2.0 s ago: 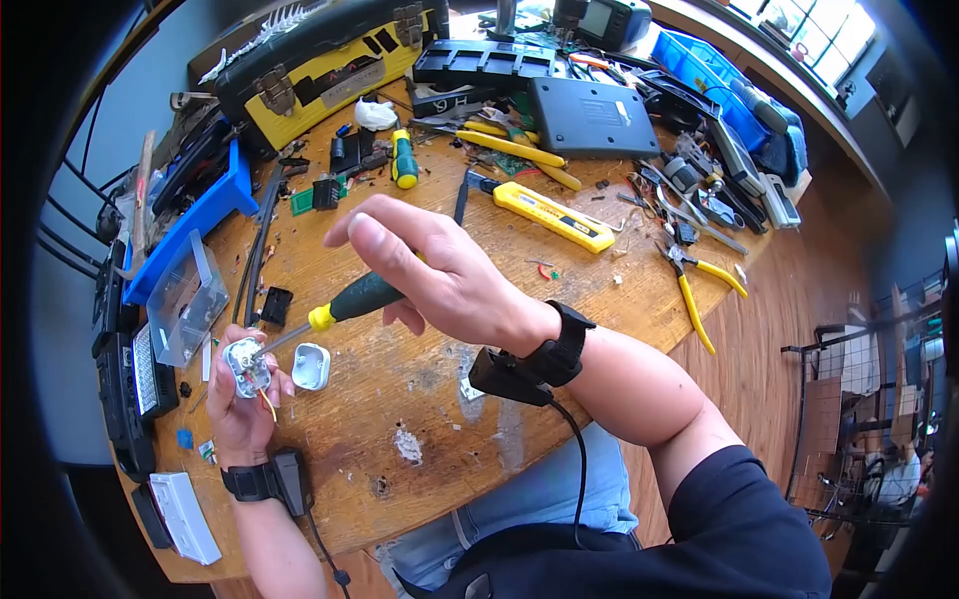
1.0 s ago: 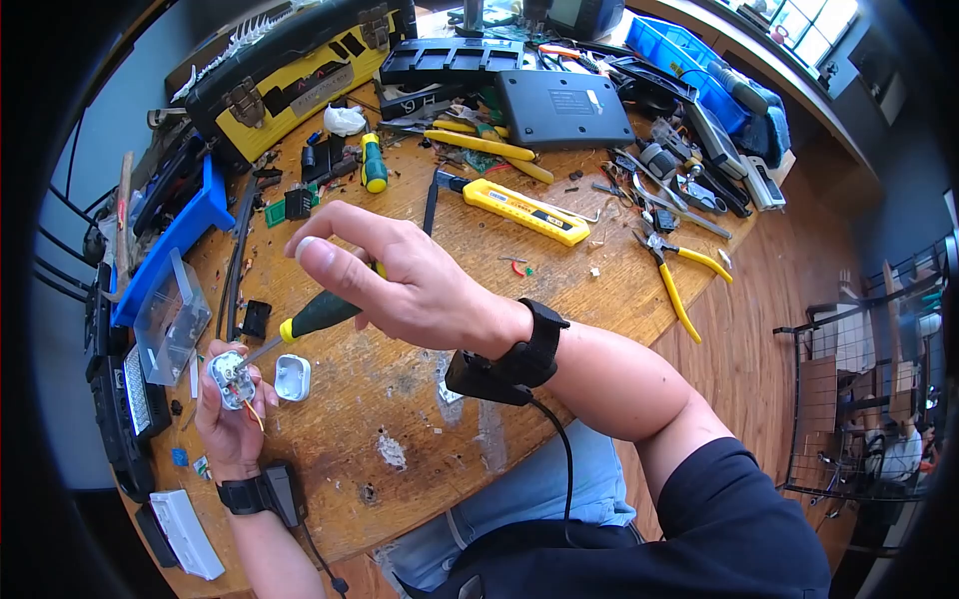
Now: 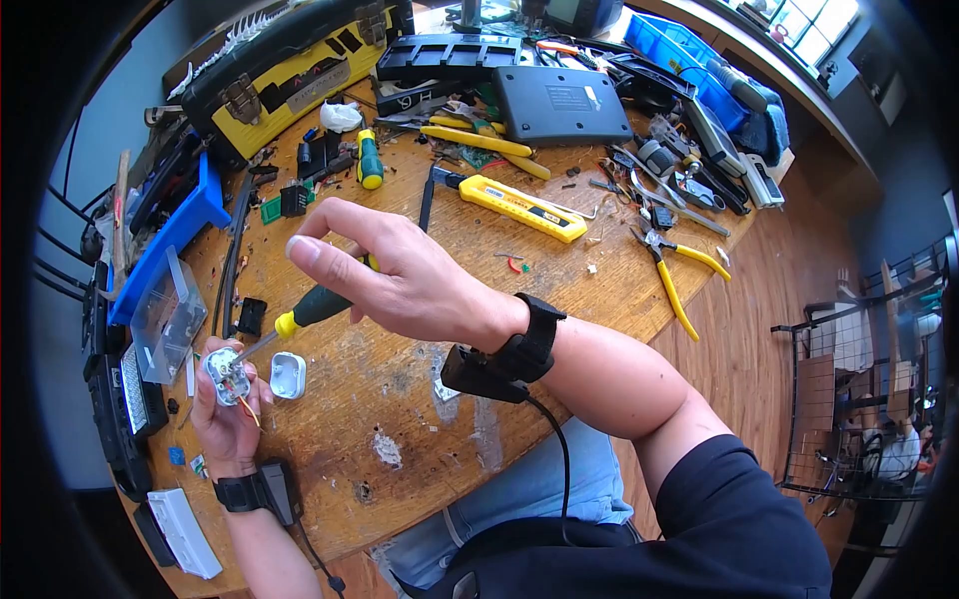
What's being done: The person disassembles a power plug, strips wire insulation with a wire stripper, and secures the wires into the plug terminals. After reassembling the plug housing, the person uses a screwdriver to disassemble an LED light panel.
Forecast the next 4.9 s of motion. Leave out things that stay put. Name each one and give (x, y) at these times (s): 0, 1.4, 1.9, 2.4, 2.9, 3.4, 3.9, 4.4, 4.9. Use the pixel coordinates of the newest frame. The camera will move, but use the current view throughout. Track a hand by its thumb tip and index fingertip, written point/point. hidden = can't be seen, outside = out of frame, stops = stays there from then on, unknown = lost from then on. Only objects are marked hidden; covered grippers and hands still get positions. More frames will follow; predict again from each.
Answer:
green and yellow screwdriver: (303, 314) (299, 313) (304, 311) (301, 311) (302, 311) (308, 308) (315, 306) (309, 309) (331, 298)
right hand: (290, 272)/(305, 249) (295, 283)/(306, 257) (290, 279)/(310, 247) (293, 279)/(307, 247) (296, 271)/(305, 230) (295, 245)/(304, 249) (301, 261)/(306, 228) (292, 274)/(296, 232) (304, 230)/(297, 252)

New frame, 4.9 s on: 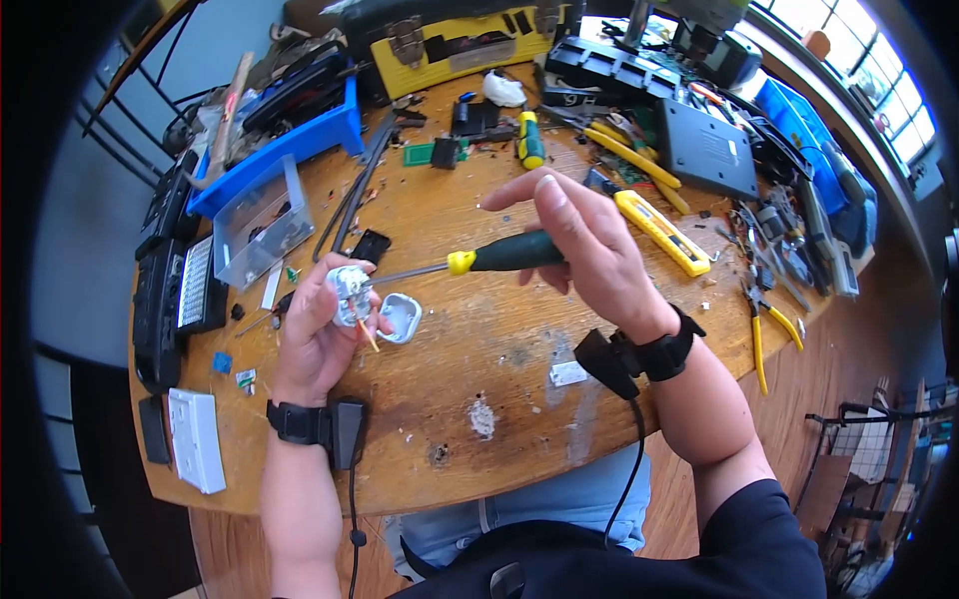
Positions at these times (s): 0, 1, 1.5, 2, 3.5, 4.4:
green and yellow screwdriver: (487, 258) (479, 240) (478, 213) (481, 197) stops
white plug body with terminals: (349, 295) (344, 285) (353, 291) (381, 302) (500, 307) hidden
red and yellow wires: (367, 332) (360, 323) (390, 315) (422, 319) (583, 214) (559, 571)
left hand: (319, 280)/(360, 264) (304, 275)/(359, 256) (314, 307)/(354, 248) (362, 335)/(379, 261) (506, 329)/(511, 281) outside/(594, 579)
right hand: (537, 185)/(495, 202) (504, 241)/(501, 195) (499, 223)/(496, 196) (473, 250)/(473, 224) (602, 226)/(553, 259) (559, 577)/(524, 540)

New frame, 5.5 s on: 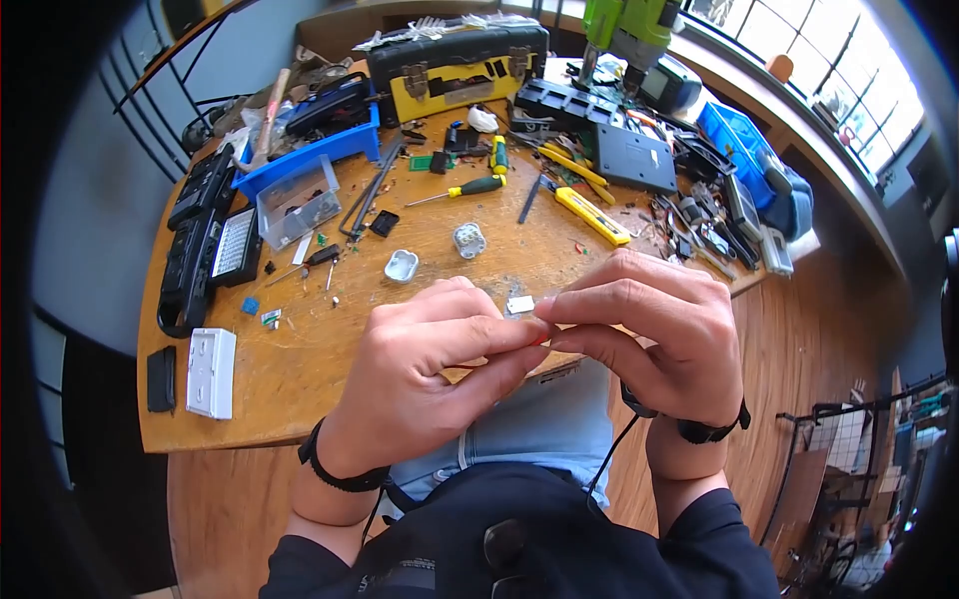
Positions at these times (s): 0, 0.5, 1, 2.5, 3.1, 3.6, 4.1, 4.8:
red and yellow wires: (539, 338) (606, 307) (556, 263) (513, 278) (494, 268) (507, 269) (503, 264) (489, 221)
left hand: (530, 358)/(537, 333) (590, 319)/(601, 299) (540, 270)/(553, 246) (498, 290)/(504, 261) (490, 284)/(481, 256) (495, 286)/(498, 255) (494, 272)/(489, 247) (484, 229)/(472, 226)
right hand: (563, 335)/(563, 306) (620, 310)/(626, 296) (607, 230)/(602, 216) (550, 285)/(566, 295) (507, 285)/(513, 255) (558, 252)/(576, 279) (507, 270)/(523, 263) (509, 244)/(513, 207)

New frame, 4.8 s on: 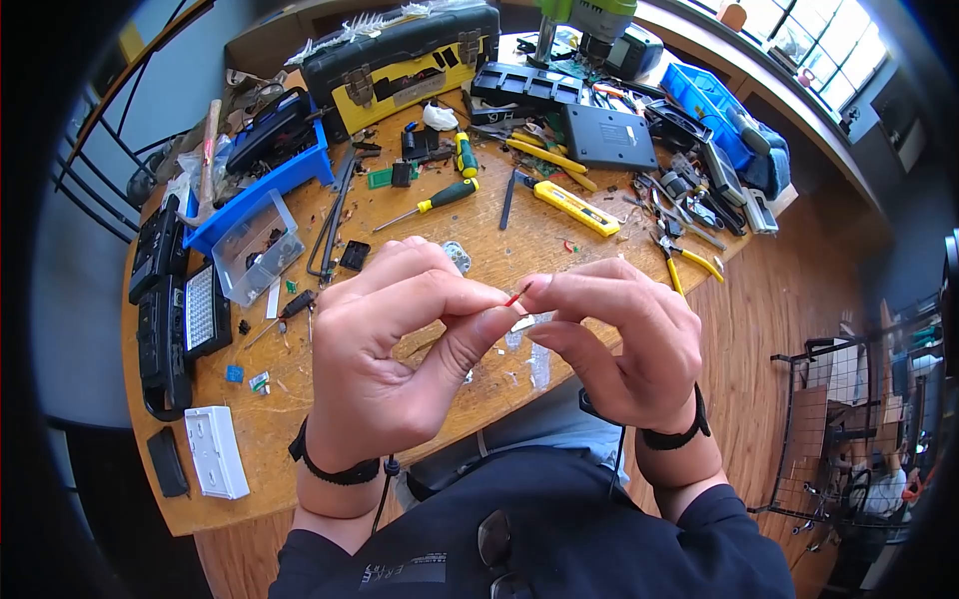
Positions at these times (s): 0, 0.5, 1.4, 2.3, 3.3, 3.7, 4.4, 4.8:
red and yellow wires: (511, 302) (521, 313) (526, 318) (536, 325) (521, 328) (533, 337) (511, 329) (537, 342)
left hand: (506, 313)/(489, 308) (509, 329)/(509, 317) (512, 332)/(505, 315) (511, 334)/(507, 312) (507, 340)/(498, 321) (517, 344)/(501, 325) (510, 345)/(480, 331) (523, 347)/(508, 327)
right hand: (538, 323)/(541, 286) (550, 318)/(549, 304) (547, 333)/(562, 318) (557, 334)/(571, 345) (549, 344)/(558, 322) (560, 330)/(562, 361) (560, 353)/(553, 312) (566, 327)/(570, 336)

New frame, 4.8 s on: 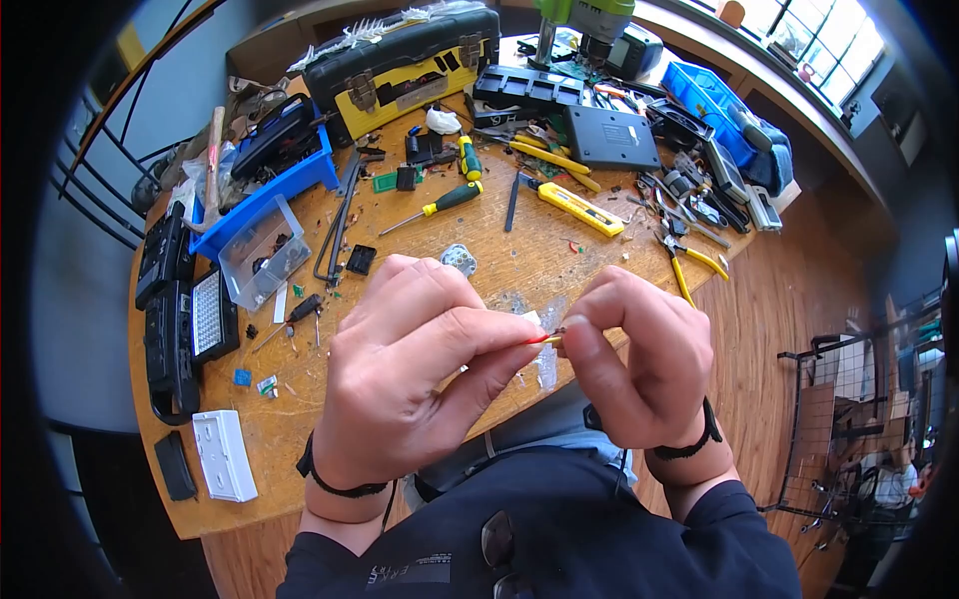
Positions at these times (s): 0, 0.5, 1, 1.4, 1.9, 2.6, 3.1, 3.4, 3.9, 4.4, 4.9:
red and yellow wires: (542, 340) (521, 328) (548, 348) (508, 325) (525, 339) (531, 345) (533, 337) (537, 343) (511, 305) (517, 321) (527, 349)
left hand: (528, 345)/(513, 325) (521, 343)/(486, 329) (538, 351)/(522, 330) (515, 333)/(479, 319) (523, 342)/(500, 324) (523, 341)/(513, 325) (528, 333)/(514, 317) (526, 336)/(524, 318) (513, 312)/(481, 304) (525, 327)/(500, 315) (519, 354)/(512, 327)
right hand: (570, 324)/(574, 334) (579, 347)/(567, 314) (563, 361)/(581, 346) (555, 332)/(566, 294) (563, 352)/(565, 335) (600, 314)/(594, 319) (557, 342)/(575, 325) (561, 340)/(574, 334) (589, 314)/(583, 313) (569, 329)/(570, 306) (565, 334)/(575, 336)

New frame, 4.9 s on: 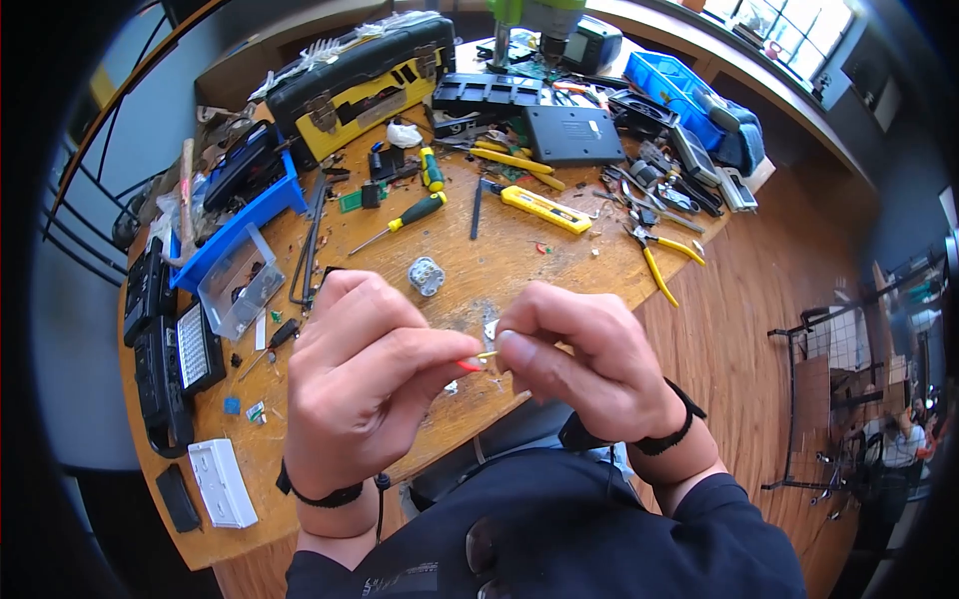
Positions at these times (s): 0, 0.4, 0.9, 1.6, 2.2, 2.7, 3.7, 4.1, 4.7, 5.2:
red and yellow wires: (474, 361) (465, 333) (431, 308) (432, 328) (437, 331) (435, 329) (448, 334) (453, 334) (451, 332) (446, 328)
yellow-handled cutting pliers: (652, 247) (652, 247) (652, 247) (659, 229) (672, 248) (563, 346) (538, 364) (530, 370) (525, 366) (525, 362)
left hand: (467, 366)/(455, 341) (459, 339)/(453, 326) (438, 320)/(420, 308) (438, 339)/(425, 321) (450, 342)/(433, 326) (451, 333)/(427, 323) (462, 351)/(429, 337) (460, 349)/(427, 335) (456, 347)/(432, 335) (449, 344)/(426, 332)
right hand: (510, 343)/(523, 344) (529, 313)/(545, 302) (660, 309)/(668, 232) (678, 268)/(665, 206) (690, 349)/(621, 224) (583, 400)/(511, 354) (565, 429)/(488, 367) (538, 430)/(497, 352) (530, 422)/(499, 329) (532, 419)/(501, 323)

